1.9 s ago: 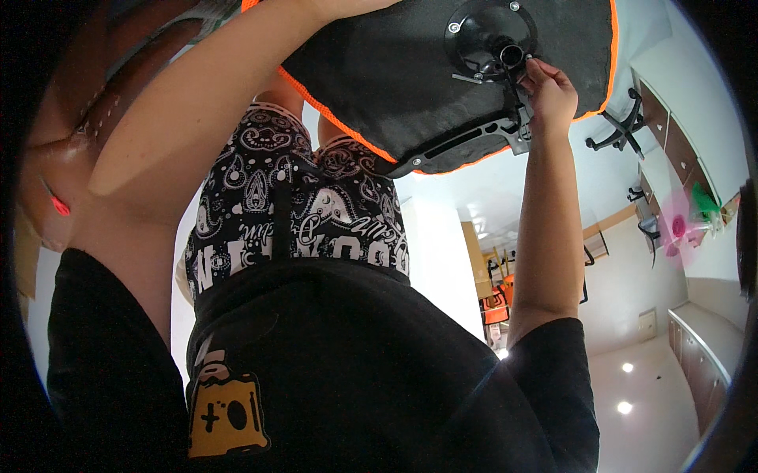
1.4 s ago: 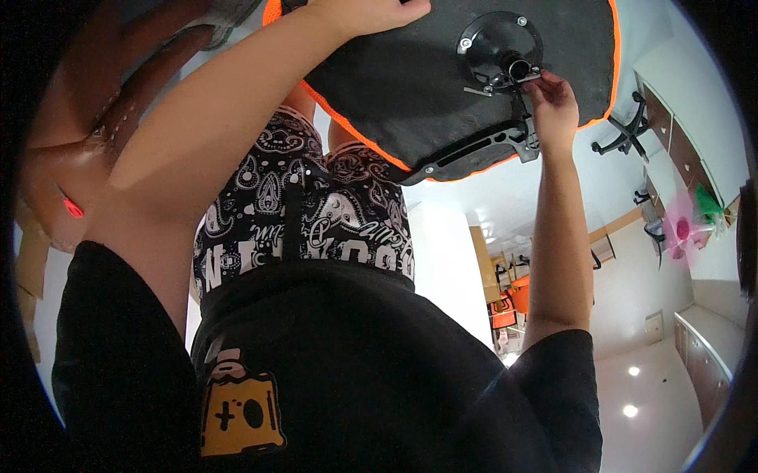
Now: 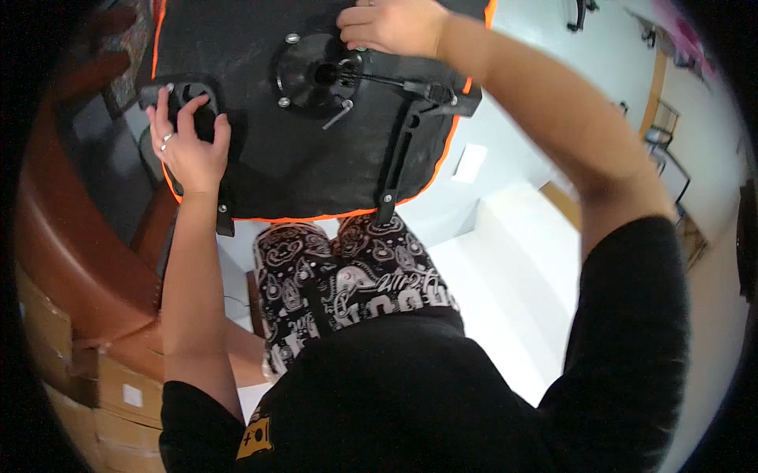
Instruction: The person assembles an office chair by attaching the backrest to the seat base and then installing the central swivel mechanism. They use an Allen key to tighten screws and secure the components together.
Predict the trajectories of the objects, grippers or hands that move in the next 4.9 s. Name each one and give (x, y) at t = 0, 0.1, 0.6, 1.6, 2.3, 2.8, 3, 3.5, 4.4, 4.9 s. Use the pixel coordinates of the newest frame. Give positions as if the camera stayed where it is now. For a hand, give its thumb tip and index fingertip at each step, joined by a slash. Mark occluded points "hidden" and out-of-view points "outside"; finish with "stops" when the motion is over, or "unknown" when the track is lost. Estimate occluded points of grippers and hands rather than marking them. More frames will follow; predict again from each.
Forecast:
silver L-shaped Allen key: (354, 51) (330, 49) (302, 34) hidden hidden hidden (341, 25) (331, 34) (306, 116) (278, 119)
left hand: (220, 112)/(205, 94) (195, 117)/(177, 99) (167, 125)/(150, 109) (237, 101)/(222, 81) (253, 94)/(238, 75) unknown
right hand: (366, 47)/(365, 38) (350, 35)/(343, 19) (311, 32)/(309, 21) (324, 13)/(322, 8) (356, 16)/(348, 18) (348, 16)/(348, 13) (355, 19)/(358, 15) (343, 31)/(353, 28) (315, 121)/(308, 123) (331, 119)/(336, 106)

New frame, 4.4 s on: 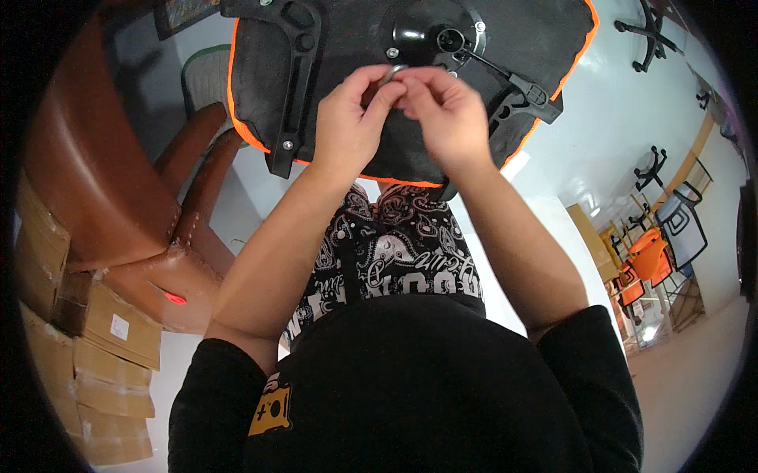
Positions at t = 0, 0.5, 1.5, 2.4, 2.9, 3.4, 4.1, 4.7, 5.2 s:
silver L-shaped Allen key: (394, 72) (364, 66) (357, 68) (372, 82) (367, 88) (370, 90) (392, 102) hidden hidden
silver L-shaped Allen key: (423, 79) (417, 79) (416, 56) (440, 70) (437, 68) (445, 71) (461, 83) (480, 90) (444, 91)
left hand: (403, 92)/(396, 70) (360, 76)/(354, 65) (355, 74)/(352, 66) (368, 82)/(377, 70) (380, 88)/(376, 72) (377, 88)/(377, 75) (404, 106)/(406, 90) (425, 121)/(423, 104) (429, 127)/(427, 111)
right hand: (404, 80)/(394, 80) (413, 82)/(423, 70) (419, 71)/(428, 63) (451, 75)/(445, 60) (457, 75)/(445, 63) (463, 66)/(455, 57) (470, 87)/(484, 80) (477, 94)/(496, 100) (456, 90)/(464, 85)

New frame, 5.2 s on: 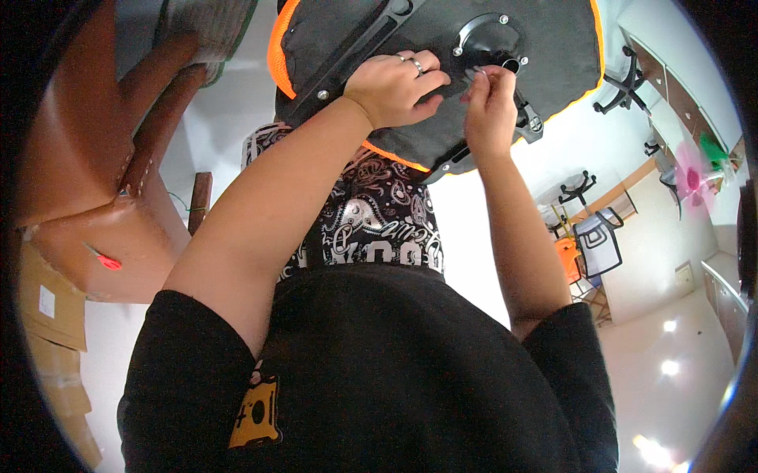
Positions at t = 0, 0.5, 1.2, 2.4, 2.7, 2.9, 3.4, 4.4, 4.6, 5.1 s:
silver L-shaped Allen key: (477, 71) (466, 56) (464, 55) hidden hidden hidden hidden (421, 15) (423, 16) (429, 18)
left hand: (436, 98)/(442, 83) (441, 98)/(445, 86) (442, 97)/(446, 85) (451, 80)/(448, 48) (424, 26)/(418, 26) (428, 20)/(435, 13) (403, 59)/(412, 44) (416, 23)/(406, 18) (417, 25)/(405, 23) (427, 30)/(411, 32)
right hand: (472, 73)/(479, 72) (472, 62)/(469, 55) (472, 62)/(470, 58) (470, 55)/(473, 51) (464, 50)/(468, 50) (469, 52)/(473, 51) (412, 63)/(417, 58) (438, 20)/(442, 12) (441, 22)/(445, 13) (447, 24)/(449, 14)

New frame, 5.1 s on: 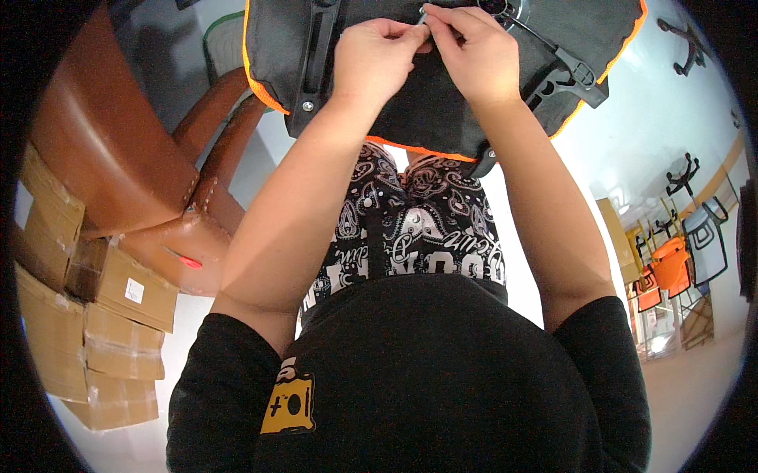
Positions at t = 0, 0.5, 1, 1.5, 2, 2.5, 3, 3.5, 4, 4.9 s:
silver L-shaped Allen key: (422, 18) (427, 18) (414, 16) (414, 13) (392, 19) (373, 14) (352, 17) (347, 9) (341, 2) outside
left hand: (427, 31)/(419, 36) (437, 29)/(430, 39) (403, 36)/(398, 28) (394, 20)/(404, 12) (384, 17)/outside (399, 13)/(398, 24) (377, 4)/(375, 29) (361, 1)/(339, 18) (353, 5)/(323, 17) outside/(353, 7)
right hand: (436, 18)/(435, 6) (437, 8)/(442, 16) (426, 12)/(427, 18) (463, 49)/(471, 34) (443, 11)/(449, 0) (411, 17)/(418, 8) (438, 86)/(438, 59) (405, 107)/(406, 61) (394, 110)/(387, 69) (418, 75)/(414, 49)

